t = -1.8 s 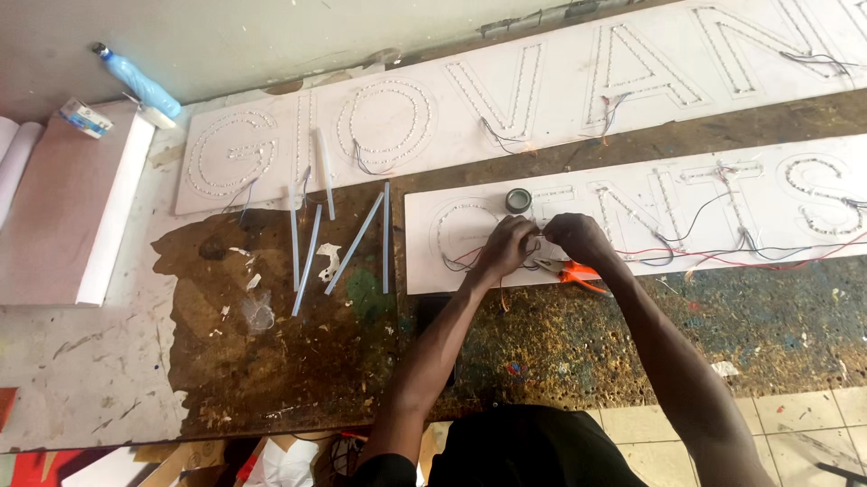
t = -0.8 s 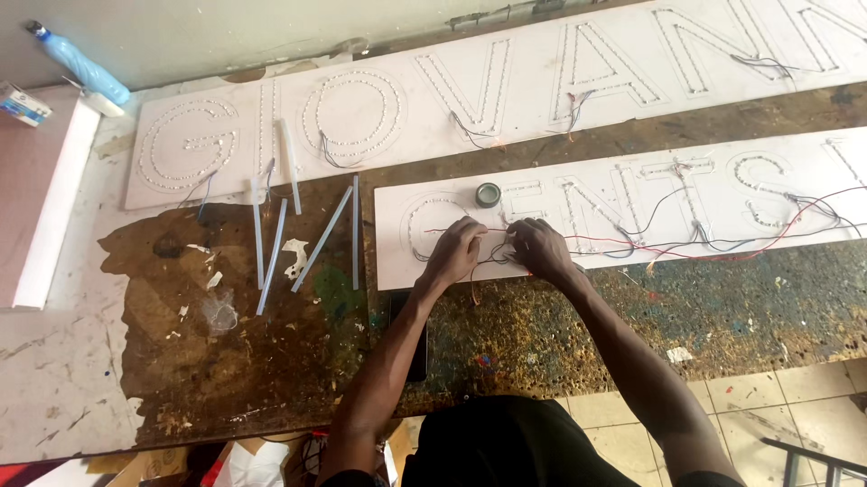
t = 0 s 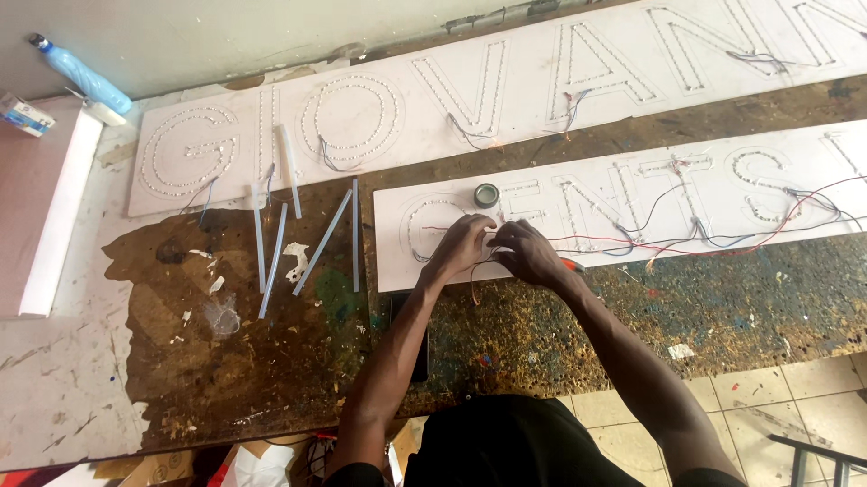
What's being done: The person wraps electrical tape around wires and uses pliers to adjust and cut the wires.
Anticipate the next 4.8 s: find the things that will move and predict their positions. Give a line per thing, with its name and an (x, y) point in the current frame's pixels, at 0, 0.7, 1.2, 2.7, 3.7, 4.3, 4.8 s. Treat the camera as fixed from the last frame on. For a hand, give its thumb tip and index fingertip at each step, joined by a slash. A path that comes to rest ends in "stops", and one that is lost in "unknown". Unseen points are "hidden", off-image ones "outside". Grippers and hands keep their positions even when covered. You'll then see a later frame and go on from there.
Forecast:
left hand: (485, 233)/(499, 230) (476, 227)/(495, 218) (482, 254)/(482, 246) (494, 247)/(493, 223) (504, 220)/(510, 212) (505, 241)/(515, 230) (501, 239)/(511, 229)
right hand: (496, 255)/(491, 249) (495, 255)/(490, 252) (494, 249)/(495, 248) (499, 244)/(496, 223) (507, 235)/(513, 224) (529, 215)/(520, 215) (528, 220)/(521, 220)

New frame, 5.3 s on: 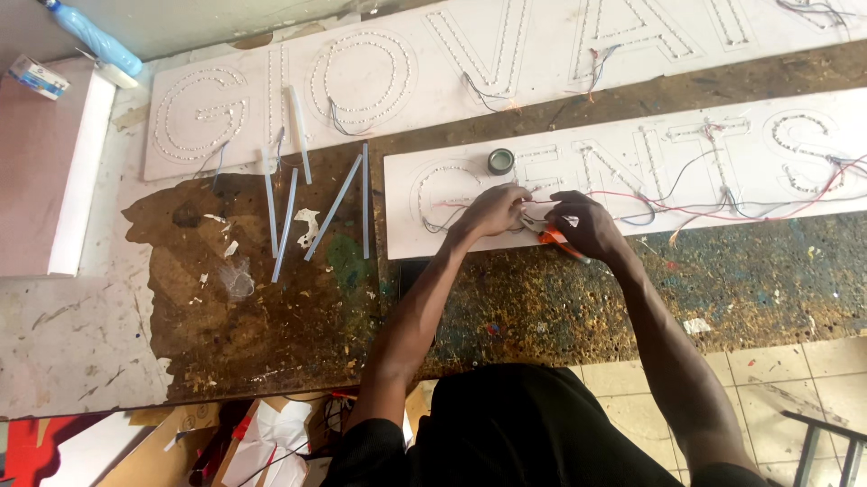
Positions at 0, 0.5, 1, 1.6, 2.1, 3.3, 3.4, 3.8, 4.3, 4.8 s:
orange-handled pliers: (554, 235) (557, 231) (601, 222) (588, 214) (583, 216) stops
long red wire: (610, 193) (614, 205) (574, 206) (619, 200) (614, 195) (623, 202) (624, 200) (616, 201) stops
left hand: (522, 207)/(531, 202) (523, 206)/(528, 206) (518, 201)/(529, 198) (499, 222)/(531, 189) (536, 219)/(532, 211) (523, 211)/(528, 208) stops
right hand: (553, 221)/(551, 216) (554, 237)/(539, 206) (588, 225)/(591, 187) (565, 224)/(568, 205) (563, 230)/(558, 201) (565, 218)/(567, 200) (565, 220)/(567, 201) (560, 219)/(558, 204) (560, 216)/(561, 200) (566, 220)/(565, 198)

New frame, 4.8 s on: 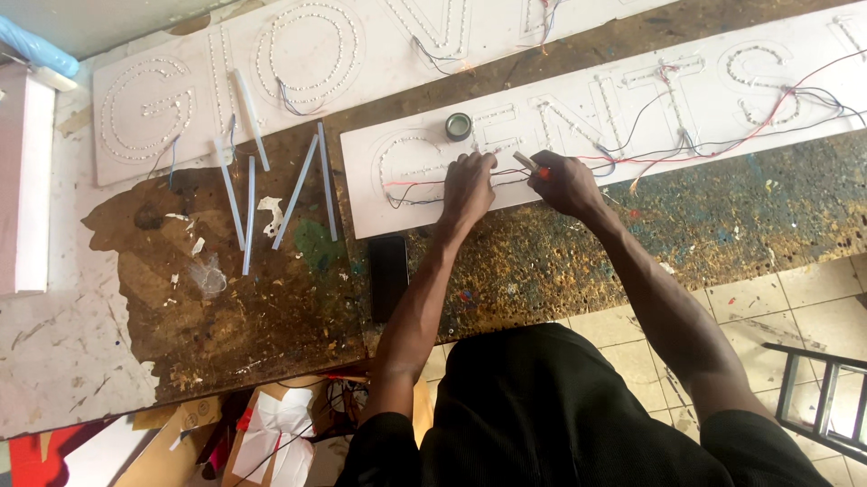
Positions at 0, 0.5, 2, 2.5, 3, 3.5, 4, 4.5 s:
orange-handled pliers: (540, 172) (549, 167) (546, 173) (546, 173) (552, 171) (566, 180) (554, 185) (553, 187)
long red wire: (580, 158) (527, 175) (525, 189) (526, 188) (532, 183) (536, 176) (565, 160) (564, 153)
left hand: (484, 180)/(493, 169) (479, 177)/(500, 174) (430, 211)/(435, 213) (461, 195)/(460, 175) (519, 189)/(522, 189) (521, 186)/(519, 186) (520, 182)/(519, 182) (520, 171)/(524, 170)
right hand: (531, 183)/(528, 161) (534, 180)/(537, 156) (542, 189)/(539, 167) (543, 186)/(539, 164) (543, 180)/(539, 159) (550, 185)/(553, 163) (545, 204)/(544, 180) (538, 197)/(545, 190)

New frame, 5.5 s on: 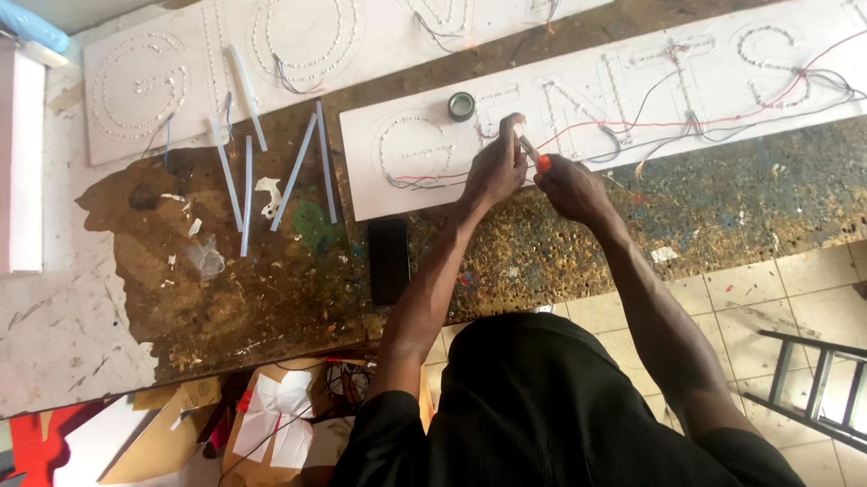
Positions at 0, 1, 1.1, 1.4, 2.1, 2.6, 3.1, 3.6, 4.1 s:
orange-handled pliers: (542, 164) (529, 161) (529, 165) (524, 170) (527, 168) (535, 168) (535, 166) (536, 168) (548, 173)
left hand: (519, 157)/(521, 120) (483, 142)/(493, 130) (478, 140)/(488, 130) (477, 145)/(489, 138) (478, 144)/(491, 140) (480, 144)/(492, 139) (507, 154)/(505, 142) (510, 157)/(495, 158) (510, 164)/(484, 165)
right hand: (533, 185)/(535, 167) (517, 180)/(512, 167) (513, 184)/(507, 167) (516, 184)/(514, 171) (516, 183)/(517, 171) (521, 184)/(522, 171) (516, 193)/(520, 169) (516, 198)/(520, 172) (539, 194)/(527, 166)

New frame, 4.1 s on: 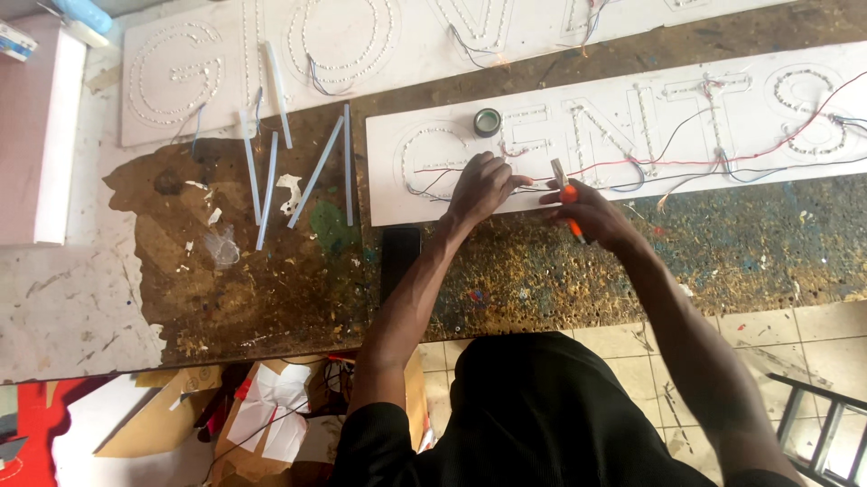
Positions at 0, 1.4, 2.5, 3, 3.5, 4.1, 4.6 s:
orange-handled pliers: (568, 198) (634, 200) stops
long red wire: (593, 166) (596, 184) (606, 181) (609, 183) (606, 166) (610, 160) (623, 150)
left hand: (530, 184)/(504, 182) (498, 193)/(497, 195) (525, 189)/(527, 191) (524, 190)/(521, 192) (529, 180)/(524, 185) (523, 178)/(526, 180) (540, 171)/(538, 172)
right hand: (556, 217)/(547, 188) (530, 204)/(520, 198) (539, 185)/(538, 190) (551, 191)/(541, 185) (540, 201)/(543, 193) (560, 179)/(557, 179) (572, 164)/(566, 171)

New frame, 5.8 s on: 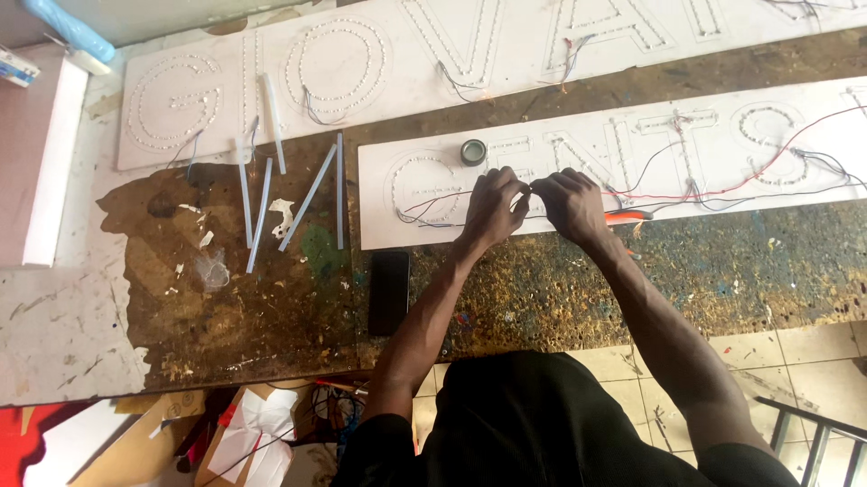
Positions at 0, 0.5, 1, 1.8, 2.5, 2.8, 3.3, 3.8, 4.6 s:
long red wire: (604, 189) (600, 202) (595, 184) (586, 189) (590, 197) (587, 199) stops
right hand: (538, 185)/(534, 189) (538, 182)/(532, 183) (542, 180)/(534, 178) (531, 196)/(526, 204) (538, 185)/(531, 182) (529, 202)/(522, 192) (522, 188)/(519, 194) (528, 186)/(522, 189) (518, 196)/(512, 197)

